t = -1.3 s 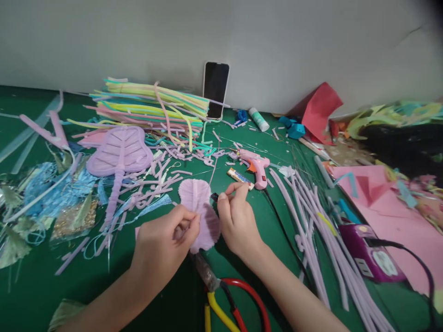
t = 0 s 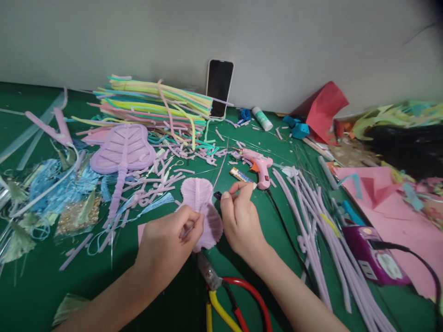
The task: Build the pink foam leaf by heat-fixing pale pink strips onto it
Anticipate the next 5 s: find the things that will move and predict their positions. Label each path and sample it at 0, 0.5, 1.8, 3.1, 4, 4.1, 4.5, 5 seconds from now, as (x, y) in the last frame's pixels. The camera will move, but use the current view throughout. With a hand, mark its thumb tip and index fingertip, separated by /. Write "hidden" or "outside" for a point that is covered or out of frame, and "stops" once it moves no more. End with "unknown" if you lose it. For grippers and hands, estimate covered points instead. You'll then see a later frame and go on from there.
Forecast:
orange and black lighter: (220, 197) (219, 198) (239, 209) (245, 202) (233, 194) (233, 195) (232, 198) (223, 199)
pale pink pipe cleaner strip: (212, 191) (211, 191) (213, 195) (217, 197) (195, 198) (196, 201) (201, 200) (205, 201)
left hand: (197, 218)/(195, 231) (198, 218)/(194, 232) (199, 220)/(199, 239) (201, 212)/(199, 223) (192, 204)/(187, 202) (194, 205)/(188, 205) (192, 208)/(189, 208) (194, 215)/(196, 212)
right hand: (225, 195)/(229, 194) (224, 196)/(228, 195) (213, 210)/(211, 210) (221, 195)/(219, 201) (236, 183)/(227, 205) unknown

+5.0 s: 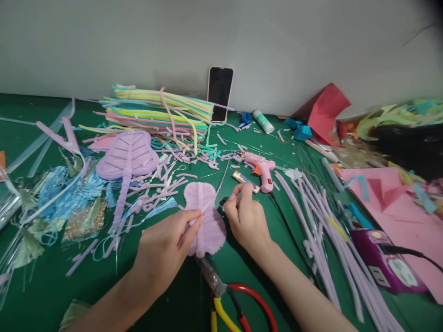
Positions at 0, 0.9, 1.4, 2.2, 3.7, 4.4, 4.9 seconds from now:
left hand: (198, 220)/(200, 217) (194, 216)/(198, 212) (191, 215)/(194, 215) (194, 216)/(191, 216) (192, 219)/(190, 221) (190, 221)/(190, 223) (190, 224)/(191, 226)

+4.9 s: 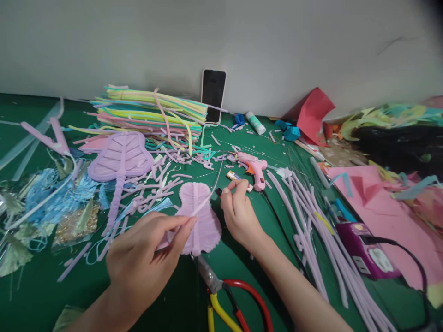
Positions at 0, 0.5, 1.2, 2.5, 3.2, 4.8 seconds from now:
orange and black lighter: (221, 194) (222, 193) (223, 192) (216, 201) (236, 198) (224, 211)
pale pink pipe cleaner strip: (202, 205) (202, 206) (203, 208) (199, 201) (187, 195) (200, 196)
left hand: (186, 223)/(187, 224) (186, 226)/(186, 225) (185, 232)/(187, 232) (184, 230)/(195, 225) (174, 200)/(168, 212) (193, 219)/(190, 229)
right hand: (225, 191)/(228, 191) (226, 190)/(229, 190) (227, 189)/(230, 190) (220, 200)/(223, 199) (220, 197)/(228, 197) (224, 194)/(212, 214)

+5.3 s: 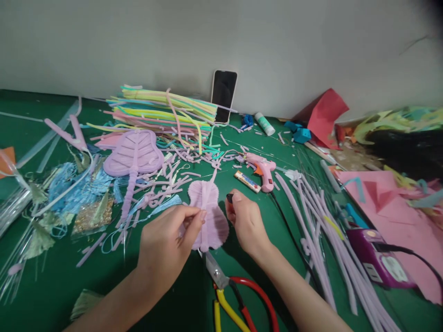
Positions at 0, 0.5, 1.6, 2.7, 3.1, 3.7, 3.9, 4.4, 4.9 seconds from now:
orange and black lighter: (231, 204) (233, 201) (233, 200) (237, 195) (238, 194) (241, 192) (242, 190) (244, 188) (245, 187)
pale pink pipe cleaner strip: (209, 195) (211, 192) (220, 193) (224, 194) (225, 194) (227, 198) stops
left hand: (199, 214)/(199, 218) (199, 215)/(200, 216) (208, 222)/(205, 227) (209, 226)/(209, 229) (211, 226)/(210, 231) (212, 228)/(211, 236) (212, 230)/(211, 237) (212, 230)/(211, 240) (213, 231)/(208, 245)
right hand: (234, 194)/(230, 214) (237, 194)/(234, 212) (233, 198)/(242, 198) (239, 193)/(249, 194) (241, 193)/(250, 194) (244, 191)/(253, 193) (246, 189)/(254, 191) (248, 187)/(256, 189) (248, 186)/(256, 188)

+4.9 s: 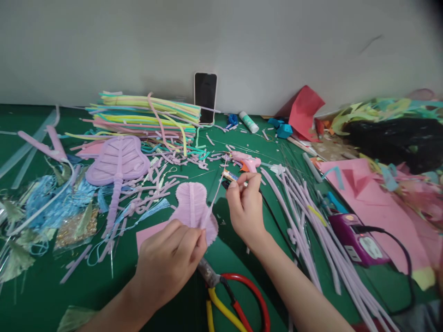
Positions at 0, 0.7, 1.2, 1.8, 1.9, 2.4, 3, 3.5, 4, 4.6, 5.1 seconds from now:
orange and black lighter: (228, 185) (230, 184) (233, 180) (225, 189) (224, 189) (225, 188) (217, 195) (212, 201) (208, 205) (212, 201) (215, 199)
pale pink pipe cleaner strip: (214, 198) (215, 198) (215, 197) (209, 197) (209, 197) (210, 198) (207, 194) (207, 190) stops
left hand: (199, 231)/(195, 246) (199, 232)/(195, 247) (199, 232)/(195, 246) (193, 228)/(192, 237) (193, 228)/(191, 237) (194, 229)/(191, 240) (192, 228)/(190, 234) (190, 222)/(188, 229) (189, 220)/(187, 223) (190, 221)/(190, 226) (191, 222)/(190, 227)
right hand: (231, 184)/(239, 186) (233, 182)/(241, 184) (238, 179)/(244, 180) (228, 187)/(236, 187) (228, 188)/(236, 187) (229, 186)/(236, 185) (221, 194)/(227, 192) (214, 201)/(222, 198) (210, 204)/(219, 201) (214, 201)/(222, 198) (218, 199)/(227, 197)

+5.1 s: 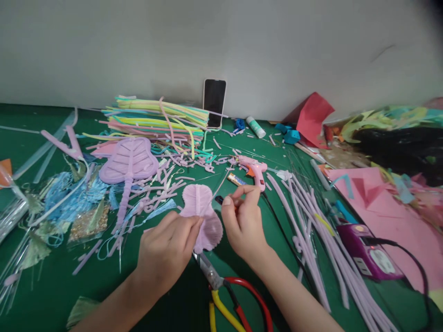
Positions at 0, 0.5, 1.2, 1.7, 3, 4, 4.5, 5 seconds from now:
orange and black lighter: (222, 201) (225, 200) (233, 193) (259, 187) (227, 216) (216, 221) (234, 206) (229, 209)
pale pink pipe cleaner strip: (215, 193) (216, 192) (216, 196) (173, 175) (206, 219) (184, 219) (211, 219) (207, 218)
left hand: (197, 223)/(196, 227) (197, 223)/(195, 231) (198, 226)/(197, 236) (146, 206)/(145, 227) (178, 195)/(186, 190) (186, 204)/(184, 203) (212, 233)/(209, 232) (209, 226)/(206, 228)
right hand: (225, 202)/(233, 200) (228, 199)/(236, 198) (236, 190)/(245, 191) (242, 182)/(255, 171) (206, 222)/(208, 233) (197, 225)/(195, 232) (211, 207)/(213, 213) (212, 211)/(207, 211)

